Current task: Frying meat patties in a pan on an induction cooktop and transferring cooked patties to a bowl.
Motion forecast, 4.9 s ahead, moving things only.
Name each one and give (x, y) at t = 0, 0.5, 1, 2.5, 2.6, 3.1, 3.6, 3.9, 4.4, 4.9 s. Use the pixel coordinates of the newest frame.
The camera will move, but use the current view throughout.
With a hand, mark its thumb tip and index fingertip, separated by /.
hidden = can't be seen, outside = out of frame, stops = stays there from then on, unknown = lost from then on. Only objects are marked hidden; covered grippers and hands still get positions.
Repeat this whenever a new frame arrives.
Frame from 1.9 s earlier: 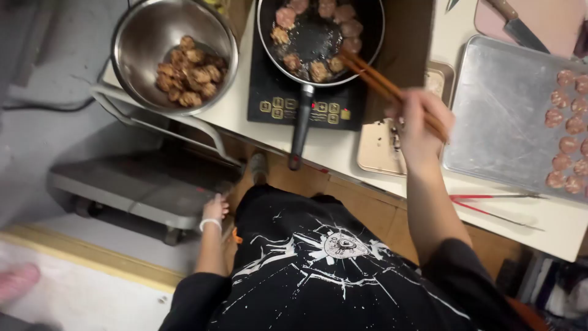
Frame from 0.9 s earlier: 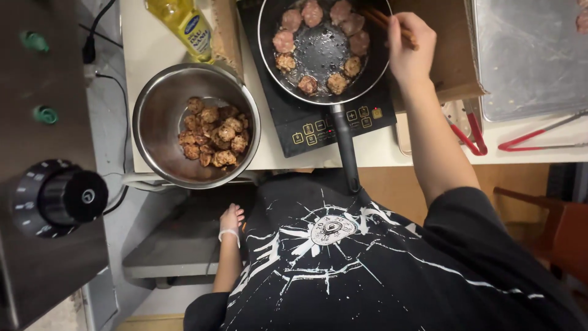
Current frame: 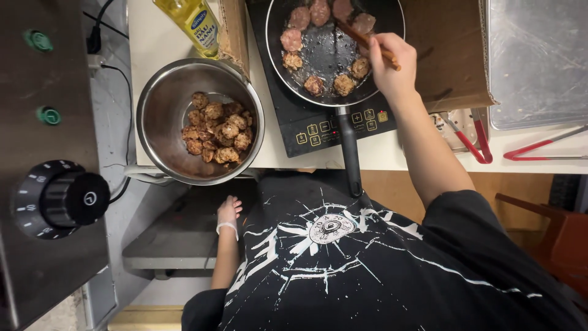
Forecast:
pair of wooden chopsticks: (367, 43) (352, 41) (348, 56) (352, 81) (346, 86) (359, 55) (342, 66) (351, 55) (377, 46) (274, 136)
browned meat patty: (292, 61) (292, 61) (292, 61) (292, 61) (292, 61) (312, 39) (313, 37) (317, 36) (322, 22) (233, 135)
right hand: (371, 40)/(371, 41) (355, 37)/(356, 40) (361, 53)/(359, 58) (363, 77)/(361, 83) (346, 97)/(349, 92) (369, 57)/(367, 61) (340, 76)/(344, 71) (359, 53)/(353, 60) (418, 35)/(398, 44) (286, 125)/(282, 134)

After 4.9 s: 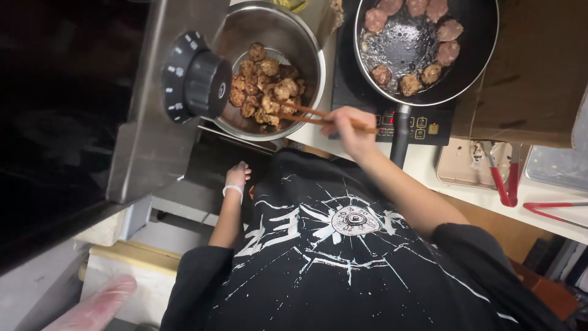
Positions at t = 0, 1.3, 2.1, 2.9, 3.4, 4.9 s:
pair of wooden chopsticks: (323, 118) (449, 96) (440, 67) (333, 119) (474, 120) (495, 93)
browned meat patty: (381, 74) (391, 62) (376, 40) (266, 106) (228, 89) (228, 89)
browned meat patty: (410, 85) (410, 85) (410, 85) (410, 85) (410, 85) (438, 55)
left hand: (244, 162)/(250, 166) (251, 158)/(255, 163) (250, 158)/(254, 163) (248, 158)/(253, 163) (249, 159)/(254, 164) (254, 156)/(259, 161)
right hand: (340, 111)/(331, 118) (437, 110)/(445, 105) (462, 68)/(450, 79) (362, 115)/(349, 129) (496, 118)/(476, 134) (534, 92)/(507, 103)

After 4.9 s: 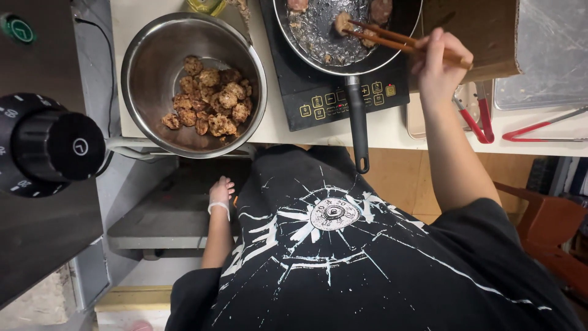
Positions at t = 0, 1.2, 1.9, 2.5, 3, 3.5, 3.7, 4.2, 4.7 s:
pair of wooden chopsticks: (406, 44) (395, 37) (364, 61) (428, 53) (387, 69) (384, 64) (380, 64) (407, 55) (395, 59)
browned meat patty: (343, 24) (327, 32) (307, 29) stops
browned meat patty: (370, 37) (370, 37) (370, 37) (361, 41) (338, 52) (341, 39) (345, 31) (350, 32) (350, 32)
right hand: (441, 31)/(421, 49) (436, 13)/(415, 33) (379, 52)/(373, 64) (442, 37)/(430, 55) (382, 69)/(386, 68) (381, 70)/(386, 66) (377, 73)/(380, 70) (451, 50)/(430, 58) (440, 68)/(429, 74)

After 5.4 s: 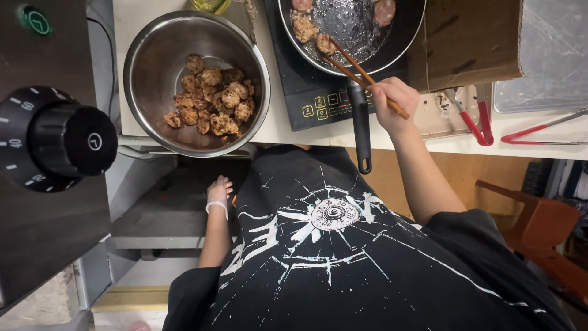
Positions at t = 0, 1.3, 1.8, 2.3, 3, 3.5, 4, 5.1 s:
pair of wooden chopsticks: (366, 81) (373, 71) (406, 66) (407, 106) (360, 103) (348, 83) (336, 96) (282, 159)
red-handled metal tongs: (474, 118) (474, 118) (474, 118) (474, 118) (525, 78) (545, 74) outside (386, 7)
browned meat patty: (325, 43) (350, 16) stops
left hand: (222, 175)/(228, 178) (222, 178)/(229, 180) (221, 175)/(228, 178) (327, 151)/(336, 149) (363, 108)/(376, 112) (353, 99)/(366, 103) (346, 111)/(357, 117) (299, 170)/(312, 165)
right hand: (375, 84)/(372, 87) (388, 63)/(379, 74) (428, 49)/(417, 66) (430, 128)/(413, 124) (511, 105)/(552, 81) (532, 103)/(551, 92) outside outside

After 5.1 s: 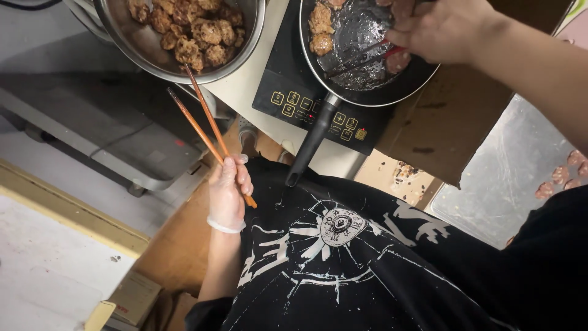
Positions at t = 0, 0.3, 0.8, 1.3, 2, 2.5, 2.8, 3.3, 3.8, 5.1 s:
pair of wooden chopsticks: (214, 141) (227, 135) (260, 121) (311, 126) (440, 208) (416, 171) (421, 166) (414, 167) (407, 175) (456, 204)
red-handled metal tongs: (377, 53) (386, 60) (437, 78) outside (493, 203) (466, 204) (461, 200) (464, 201) (451, 189) (378, 99)
left hand: (227, 159)/(243, 161) (235, 151)/(251, 154) (264, 141)/(277, 150) (312, 146)/(321, 158) (420, 226)/(412, 232) (413, 176)/(401, 180) (416, 171)/(401, 175) (394, 183)/(389, 190) (392, 188)/(385, 195) (450, 221)/(450, 219)
right hand: (411, 44)/(396, 37) (425, 63)/(408, 40) (489, 100)/(483, 71) outside (496, 234)/(513, 219) (482, 224)/(461, 219) (476, 224)/(455, 221) (465, 226)/(469, 218) (436, 208)/(466, 202) (438, 216)/(422, 212)

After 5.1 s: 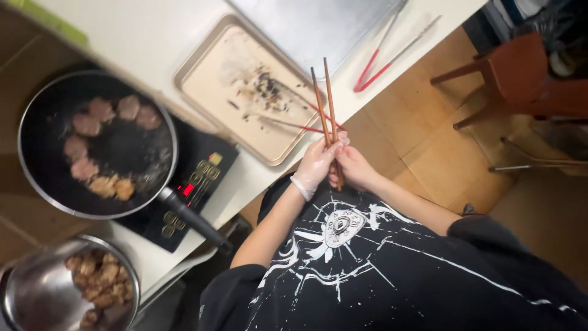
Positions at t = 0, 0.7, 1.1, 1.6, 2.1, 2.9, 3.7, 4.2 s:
pair of wooden chopsticks: (329, 124) (481, 77) (482, 74) (479, 68) (420, 30) (429, 83) (377, 57) (397, 63)
raw pink meat patty: hidden outside outside outside (228, 182) (121, 165) hidden hidden
left hand: (339, 143)/(343, 135) outside outside outside (217, 179)/(220, 166) (77, 198)/(97, 162) outside outside
right hand: (335, 148)/(327, 159) (466, 95)/(450, 106) (470, 93)/(452, 105) (474, 80)/(452, 95) (422, 34)/(404, 57) (435, 85)/(413, 102) (376, 79)/(372, 90) (394, 85)/(388, 95)

